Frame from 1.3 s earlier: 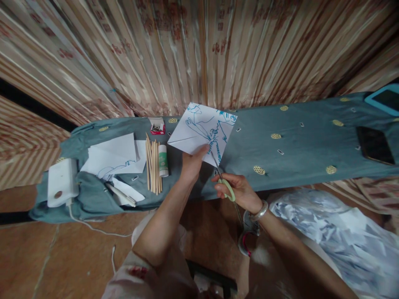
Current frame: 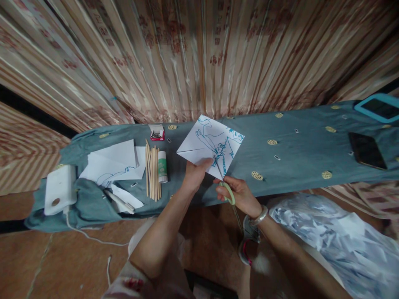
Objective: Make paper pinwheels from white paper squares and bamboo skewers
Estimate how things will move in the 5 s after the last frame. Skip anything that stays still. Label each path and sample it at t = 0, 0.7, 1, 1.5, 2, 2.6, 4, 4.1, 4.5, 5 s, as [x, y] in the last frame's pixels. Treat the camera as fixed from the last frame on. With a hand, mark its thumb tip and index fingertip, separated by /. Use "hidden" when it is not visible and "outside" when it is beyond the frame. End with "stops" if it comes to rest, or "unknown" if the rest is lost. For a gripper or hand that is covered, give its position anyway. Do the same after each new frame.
white paper square with blue drawings: [211, 145] [214, 147] [214, 147] [216, 148] [215, 148] [214, 149] [203, 144] [198, 143] [218, 154] [233, 167]
green-handled scissors: [225, 186] [227, 184] [228, 183] [228, 183] [229, 183] [230, 183] [233, 187] [241, 186] [267, 162] [259, 156]
left hand: [214, 159]/[210, 151] [215, 160]/[212, 153] [216, 161]/[213, 155] [218, 162]/[213, 155] [219, 164]/[214, 155] [218, 163]/[215, 155] [208, 158]/[203, 148] [205, 157]/[199, 148] [212, 165]/[207, 155] [225, 176]/[223, 170]
right hand: [214, 191]/[215, 186] [215, 190]/[218, 186] [216, 189]/[219, 187] [217, 187]/[222, 190] [217, 187]/[222, 189] [217, 187]/[222, 187] [226, 195]/[226, 194] [236, 191]/[233, 192] [261, 164]/[251, 160] [244, 164]/[244, 158]

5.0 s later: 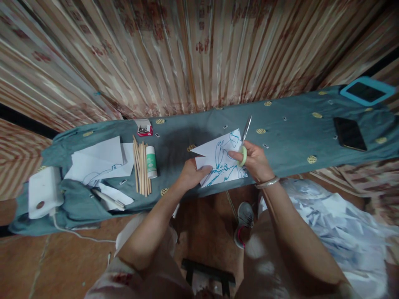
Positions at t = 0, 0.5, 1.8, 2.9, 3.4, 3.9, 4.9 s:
white paper square with blue drawings: [219, 159] [224, 154] [190, 134] [192, 136] [191, 135] [195, 136] [201, 141]
green-handled scissors: [244, 145] [252, 144] [232, 155] [219, 177] [219, 179] [220, 177] [219, 175]
left hand: [213, 168]/[211, 162] [214, 165]/[212, 169] [181, 142]/[186, 138] [183, 143]/[189, 140] [182, 143]/[188, 139] [186, 144]/[191, 141] [192, 147]/[196, 147]
right hand: [229, 154]/[231, 149] [236, 146]/[241, 147] [231, 151]/[219, 154] [214, 183]/[209, 183] [211, 186]/[210, 184] [211, 185]/[211, 182] [210, 185]/[211, 181]

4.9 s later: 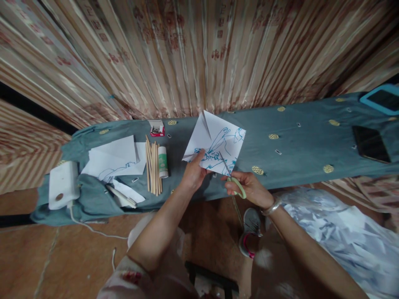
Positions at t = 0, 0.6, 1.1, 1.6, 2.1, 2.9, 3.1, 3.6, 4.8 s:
white paper square with blue drawings: [214, 144] [216, 145] [216, 146] [216, 145] [208, 142] [227, 171] [229, 160] [219, 154] [204, 144]
green-handled scissors: [232, 179] [232, 178] [233, 177] [233, 178] [236, 184] [256, 163] [265, 156] [250, 156] [231, 188]
left hand: [205, 149]/[209, 149] [208, 150]/[209, 151] [208, 151]/[209, 152] [207, 151]/[210, 152] [199, 148]/[202, 146] [218, 167]/[215, 165] [202, 151]/[217, 159] [226, 163]/[216, 151] [207, 155]/[202, 143]
right hand: [223, 188]/[223, 184] [223, 188]/[225, 185] [224, 185]/[226, 186] [224, 187]/[225, 185] [230, 196]/[230, 194] [243, 172]/[246, 161] [248, 163]/[252, 157] [234, 157]/[237, 155] [223, 194]/[220, 195]

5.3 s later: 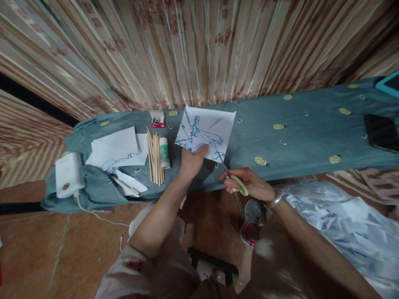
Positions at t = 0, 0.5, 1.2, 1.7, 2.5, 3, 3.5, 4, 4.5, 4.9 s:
white paper square with blue drawings: [206, 133] [206, 133] [208, 135] [211, 136] [213, 137] [215, 140] [215, 139] [216, 140] [214, 140] [208, 137]
left hand: [209, 146]/[203, 133] [208, 146]/[204, 134] [211, 147]/[206, 135] [212, 148]/[207, 136] [215, 151]/[210, 139] [216, 152]/[211, 142] [217, 153]/[211, 142] [218, 154]/[212, 143] [218, 153]/[211, 141] [212, 147]/[206, 135]
right hand: [223, 183]/[223, 186] [224, 183]/[222, 185] [222, 184]/[222, 183] [221, 183]/[221, 181] [220, 183]/[222, 179] [221, 182]/[222, 179] [221, 181]/[228, 180] [221, 180]/[228, 180] [221, 178]/[226, 179] [228, 186]/[231, 181]

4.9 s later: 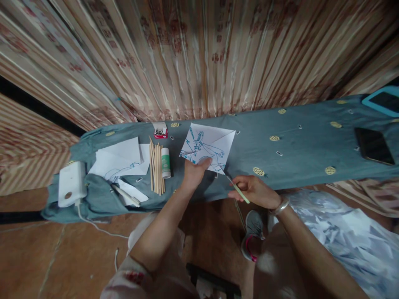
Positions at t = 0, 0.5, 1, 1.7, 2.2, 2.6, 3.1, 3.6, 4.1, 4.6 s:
white paper square with blue drawings: [208, 148] [216, 155] [216, 160] stops
green-handled scissors: [236, 188] [256, 163] stops
left hand: [212, 158]/[206, 147] [219, 163]/[215, 155] [204, 159]/[191, 141] [217, 172]/[219, 162] [218, 173]/[217, 163] [217, 174]/[218, 164] [217, 174]/[217, 165] [217, 174]/[218, 163] [209, 181]/[207, 168] [171, 164]/[164, 153]
right hand: [227, 196]/[231, 192] [256, 167]/[264, 158] [257, 163]/[264, 156] [255, 161]/[260, 162] [218, 159]/[211, 156] [217, 158]/[211, 156] [214, 151]/[207, 149] [212, 147]/[207, 142] [210, 154]/[210, 145] [214, 155]/[214, 144]

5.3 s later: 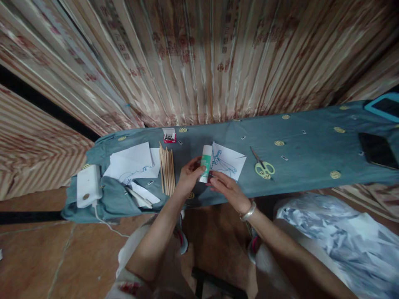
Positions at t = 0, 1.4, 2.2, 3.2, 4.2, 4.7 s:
green and white glue stick: [205, 164] [254, 156] [238, 152] [234, 152] [228, 155] [234, 156]
left hand: [206, 166]/[204, 159] [190, 166]/[196, 156] [229, 181]/[229, 168] stops
right hand: [211, 180]/[207, 173] [248, 155]/[249, 158] [227, 157]/[232, 155] [223, 158]/[231, 157] [219, 162]/[225, 160] [224, 163]/[230, 162]

